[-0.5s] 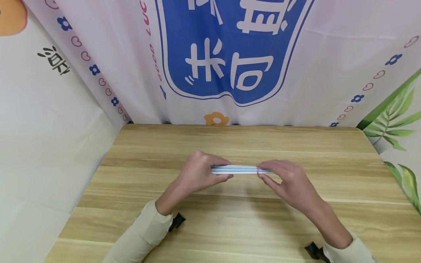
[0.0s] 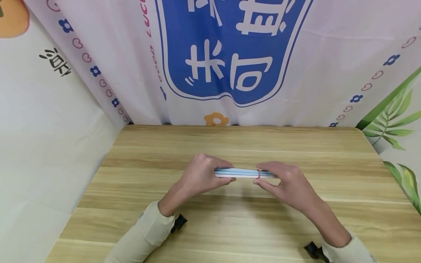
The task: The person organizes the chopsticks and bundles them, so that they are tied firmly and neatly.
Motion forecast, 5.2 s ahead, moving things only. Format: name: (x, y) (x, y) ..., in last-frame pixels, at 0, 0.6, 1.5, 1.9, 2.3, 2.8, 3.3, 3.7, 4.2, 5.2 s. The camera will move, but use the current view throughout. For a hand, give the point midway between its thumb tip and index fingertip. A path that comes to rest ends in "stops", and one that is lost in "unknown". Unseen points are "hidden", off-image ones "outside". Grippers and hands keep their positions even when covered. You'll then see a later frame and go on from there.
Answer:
right hand: (250, 175) (250, 176) (247, 173) (245, 174) (243, 173) (243, 173) (240, 174) (245, 173) (242, 174) (261, 174)

